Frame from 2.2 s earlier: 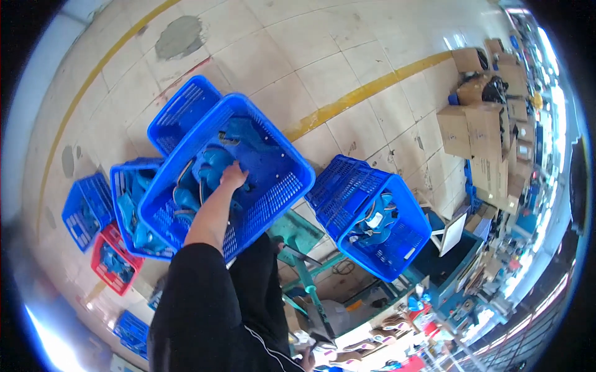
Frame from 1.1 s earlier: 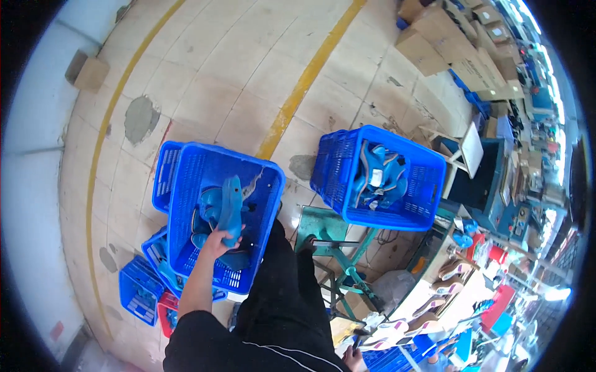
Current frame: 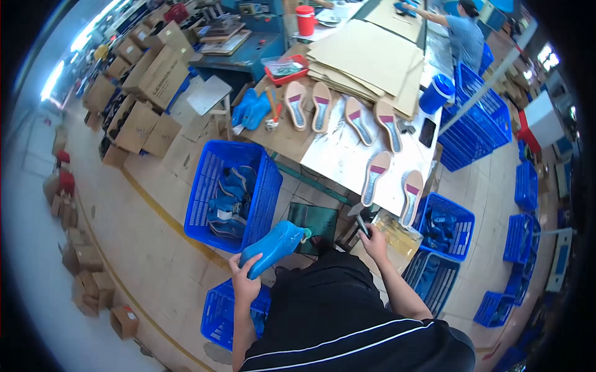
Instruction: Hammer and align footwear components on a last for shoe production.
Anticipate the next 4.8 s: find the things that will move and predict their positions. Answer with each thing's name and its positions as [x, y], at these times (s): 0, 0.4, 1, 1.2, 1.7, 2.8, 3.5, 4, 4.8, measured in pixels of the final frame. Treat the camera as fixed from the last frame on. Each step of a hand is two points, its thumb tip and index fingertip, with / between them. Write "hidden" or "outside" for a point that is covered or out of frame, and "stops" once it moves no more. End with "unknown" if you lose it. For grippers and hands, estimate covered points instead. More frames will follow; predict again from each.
blue shoe last: [275, 246] [277, 248] [275, 254] [275, 251] [275, 251] [277, 253] [264, 250] [280, 260] [277, 260]
dark metal hammer: [363, 226] [345, 175] [344, 170] stops
tan insole with silver face: [375, 177] [375, 177] [375, 177] [375, 177] [375, 177] [377, 171] [274, 259] [274, 253] [275, 251]
tan insole with silver face: [411, 195] [411, 195] [411, 195] [416, 192] [406, 177] [387, 181] stops
left hand: [259, 274]/[261, 256] [260, 275]/[278, 259] [262, 278]/[243, 253] [260, 275]/[243, 255] [253, 265]/[242, 254] [253, 269]/[247, 260] [233, 266]/[246, 258] [242, 263]/[248, 261] [268, 280]/[260, 251]
right hand: [359, 231]/[364, 226] [345, 189]/[350, 183] [383, 190]/[394, 183] [402, 212]/[415, 200] [405, 197]/[408, 190] [365, 191]/[380, 176] [291, 247]/[288, 242] [308, 245]/[297, 225] [306, 243]/[295, 229]

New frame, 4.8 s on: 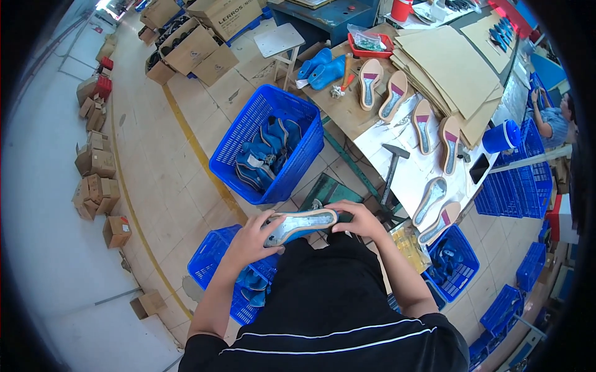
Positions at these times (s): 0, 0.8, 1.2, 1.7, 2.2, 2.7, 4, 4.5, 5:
dark metal hammer: [392, 167] [392, 167] [392, 167] [392, 167] [392, 167] [392, 167] [380, 220] [339, 233] [384, 351]
left hand: [280, 249]/[285, 218] [282, 250]/[285, 224] [282, 251]/[287, 231] [283, 252]/[287, 230] [284, 252]/[288, 231] [282, 252]/[286, 232] [278, 257]/[284, 236] [281, 253]/[289, 231] [277, 252]/[287, 231]
right hand: [333, 227]/[328, 208] [335, 215]/[327, 206] [335, 215]/[326, 204] [337, 215]/[327, 205] [335, 216]/[327, 205] [335, 217]/[325, 205] [379, 215]/[374, 220] [338, 236]/[346, 242] [394, 364]/[382, 295]

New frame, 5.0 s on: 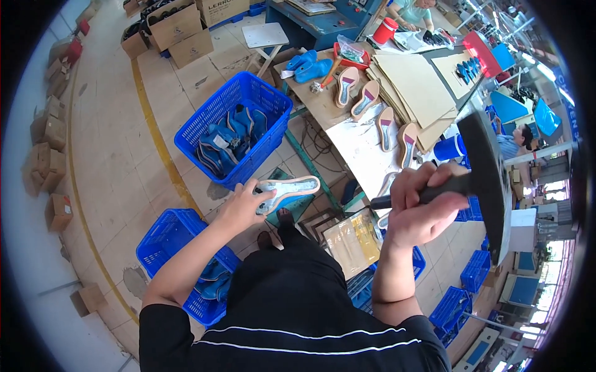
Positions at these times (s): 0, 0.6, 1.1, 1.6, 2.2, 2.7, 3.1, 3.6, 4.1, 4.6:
blue shoe last: [287, 198] [288, 200] [281, 203] [283, 206] [265, 207] [222, 278] [216, 286] stops
dark metal hammer: [461, 186] [345, 212] [329, 184] [357, 187] [364, 154] [358, 158] hidden hidden hidden hidden
tan insole with silver face: [288, 188] [289, 189] [283, 191] [282, 195] [242, 207] [205, 282] [200, 295] stops
left hand: [260, 217]/[274, 194] [264, 215]/[278, 193] [265, 215]/[277, 192] [266, 214]/[273, 191] [241, 242]/[222, 219] [223, 297]/[221, 301] [233, 310]/[237, 311] [242, 296]/[244, 296] [216, 269]/[222, 268] [224, 274]/[231, 272]
right hand: [465, 207]/[428, 180] [346, 213]/[345, 226] [325, 196]/[329, 198] [355, 182]/[357, 186] [362, 156]/[366, 150] [316, 171]/[319, 156] [311, 159]/[325, 147] [246, 150]/[251, 130] [263, 164]/[263, 147] [266, 174]/[267, 161]

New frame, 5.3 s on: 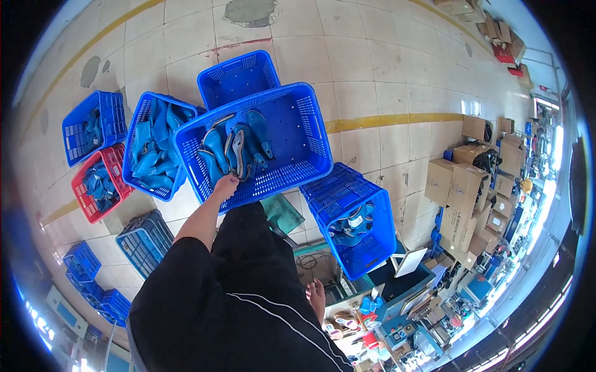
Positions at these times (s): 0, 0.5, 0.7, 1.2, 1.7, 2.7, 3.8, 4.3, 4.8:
blue shoe last with insole: [239, 153] [239, 153] [239, 153] [239, 153] [238, 154] [252, 159] [293, 129] stops
left hand: [238, 180]/[238, 183] [238, 179]/[238, 182] [234, 171]/[232, 171] [233, 142]/[230, 133] [229, 143]/[230, 133] [241, 143]/[236, 138] [246, 146]/[232, 146] [210, 184]/[203, 168] [193, 157]/[192, 162]
right hand: [313, 283]/[315, 278] [320, 274]/[323, 268] [314, 276]/[317, 270] [297, 294]/[297, 294] [292, 288]/[290, 287] [295, 285]/[293, 283] [303, 272]/[301, 269] [304, 258]/[302, 257] [305, 202]/[314, 190]

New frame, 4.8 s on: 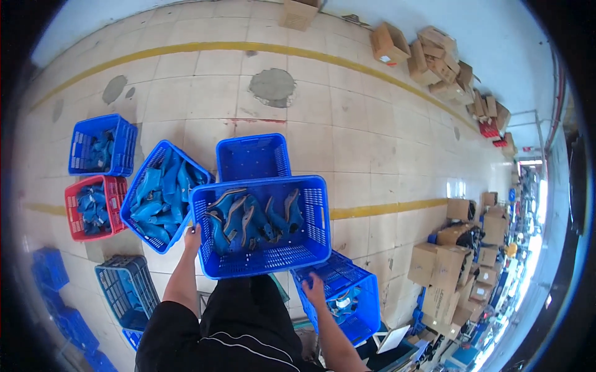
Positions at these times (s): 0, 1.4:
blue plastic crate: [261, 226] [256, 242]
left hand: [199, 224]/[196, 228] [202, 273]/[190, 271]
right hand: [302, 282]/[311, 272] [320, 237]/[320, 238]

